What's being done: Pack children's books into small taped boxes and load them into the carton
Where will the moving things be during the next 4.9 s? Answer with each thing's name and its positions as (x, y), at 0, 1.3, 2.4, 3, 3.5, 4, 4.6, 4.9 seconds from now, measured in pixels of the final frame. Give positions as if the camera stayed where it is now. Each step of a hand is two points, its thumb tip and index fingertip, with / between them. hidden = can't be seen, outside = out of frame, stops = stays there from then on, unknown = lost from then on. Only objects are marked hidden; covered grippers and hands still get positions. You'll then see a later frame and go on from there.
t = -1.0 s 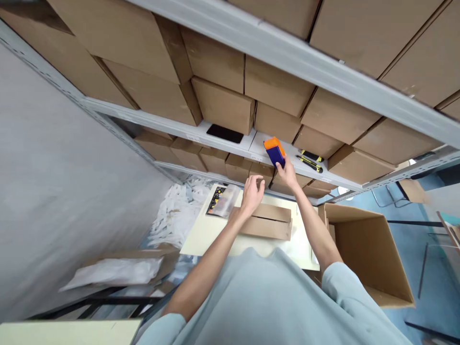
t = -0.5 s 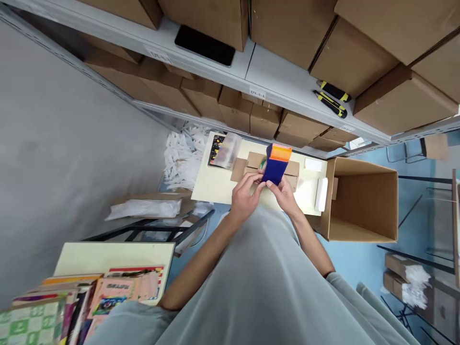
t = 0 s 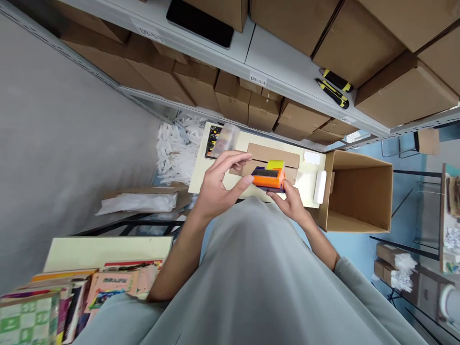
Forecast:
orange and blue tape dispenser: (269, 177) (267, 182) (280, 162) (278, 164) (279, 165) (281, 167) (327, 173) (316, 174)
left hand: (252, 175)/(253, 157) (249, 171)/(247, 173) (241, 156)/(236, 159) (244, 160)/(241, 162) (246, 159)/(243, 160) stops
right hand: (266, 192)/(268, 188) (269, 195)/(275, 193) (279, 166)/(289, 171) (275, 167)/(287, 171) (276, 167)/(288, 172) (277, 171)/(289, 174) (326, 177)/(331, 181) (311, 178)/(318, 181)

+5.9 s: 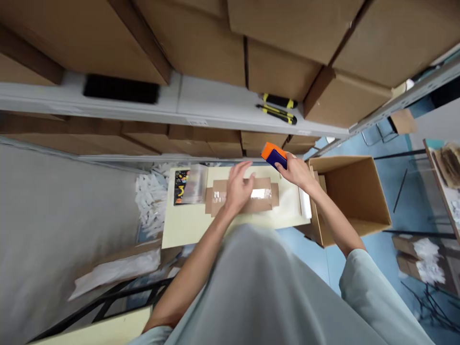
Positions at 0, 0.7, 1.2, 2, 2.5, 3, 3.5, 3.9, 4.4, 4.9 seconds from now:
orange and blue tape dispenser: (275, 156) (216, 98) (223, 101) stops
small cardboard box: (243, 196) (243, 196) (242, 197) (243, 197) (245, 197) (241, 183) (244, 193) (240, 193) (238, 198) (236, 199)
left hand: (250, 173)/(251, 163) (225, 154)/(223, 137) (227, 201)/(209, 193) unknown
right hand: (277, 164)/(284, 160) (232, 107)/(229, 94) (263, 193)/(274, 184) (266, 190)/(273, 185) (269, 192)/(272, 190) (269, 205)/(269, 204) (263, 203)/(269, 197) (266, 194)/(267, 191) (265, 206)/(270, 199) (261, 201)/(256, 198)

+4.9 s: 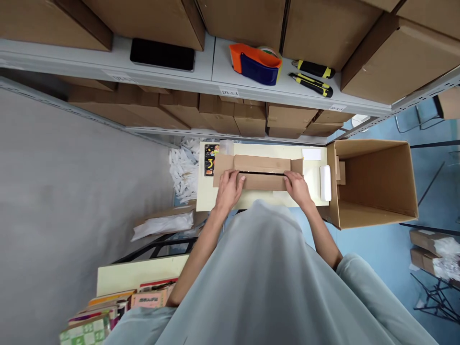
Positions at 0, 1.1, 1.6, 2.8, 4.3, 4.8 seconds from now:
children's books in clear plastic wrap: (215, 155) (215, 155) (215, 155) (215, 162) (269, 170) (266, 179)
left hand: (243, 177)/(242, 171) (248, 203)/(244, 198) (249, 195)/(252, 190) (201, 167)/(204, 167) (263, 167)/(266, 168) (259, 173)/(261, 176)
right hand: (284, 177)/(279, 174) (294, 148)/(292, 148) (288, 157)/(288, 155) (204, 180)/(217, 166) (280, 171)/(274, 155) (274, 179)/(274, 178)

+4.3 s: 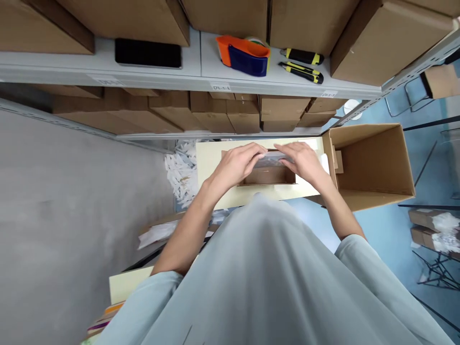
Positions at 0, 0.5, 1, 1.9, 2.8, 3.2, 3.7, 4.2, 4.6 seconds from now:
small cardboard box: (264, 172) (264, 172) (264, 172) (265, 165) (265, 168) (246, 163) (243, 164) (239, 161) (239, 161)
children's books in clear plastic wrap: (269, 159) (266, 171) (267, 174) (262, 170) hidden hidden hidden hidden hidden
left hand: (263, 155)/(266, 157) (258, 166)/(261, 168) (261, 170)/(262, 169) (249, 183)/(245, 171) (252, 171)/(246, 164) (231, 167)/(223, 160) (225, 167)/(220, 161) (223, 96)/(231, 91) (223, 100)/(228, 93)
right hand: (280, 160)/(272, 144) (274, 170)/(274, 169) (275, 173)/(274, 172) (285, 173)/(284, 149) (287, 168)/(286, 164) (271, 161)/(271, 158) (266, 162)/(264, 160) (244, 72)/(247, 53) (248, 67)/(249, 55)

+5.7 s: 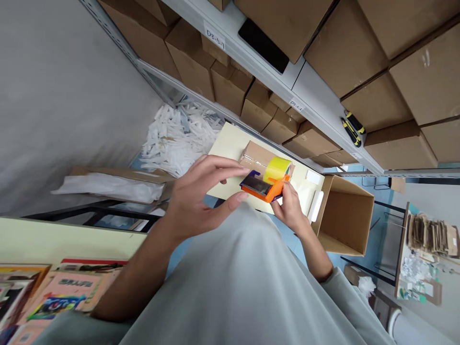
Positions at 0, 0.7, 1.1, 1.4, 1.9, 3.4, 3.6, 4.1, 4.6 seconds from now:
orange and blue tape dispenser: (267, 181) (266, 183) (261, 177) (255, 178) (267, 187) (274, 166) (278, 168) (316, 190) (311, 189)
left hand: (245, 188)/(250, 171) (219, 185)/(238, 187) (230, 186)/(239, 178) (224, 171)/(229, 171) (232, 159)/(228, 163) (248, 158)/(244, 156) (245, 158)/(242, 156) (242, 158)/(240, 155) unknown
right hand: (267, 195)/(269, 190) (264, 196)/(261, 190) (259, 193)/(257, 185) (254, 196)/(255, 188) (268, 193)/(272, 196) (274, 171)/(277, 179) (277, 173)/(281, 181) (321, 193)/(319, 197) (313, 194)/(311, 196)

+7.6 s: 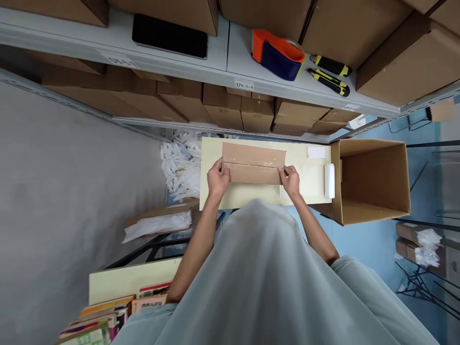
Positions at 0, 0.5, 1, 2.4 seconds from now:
orange and blue tape dispenser: (278, 55) (278, 55) (277, 54) (287, 188)
small cardboard box: (253, 164) (242, 161) stops
left hand: (229, 165)/(228, 157) (215, 183)/(217, 181) (224, 110)/(227, 96) (279, 192)/(272, 181)
right hand: (279, 166)/(278, 174) (268, 186)/(268, 188) (282, 80)/(286, 63) (289, 202)/(286, 195)

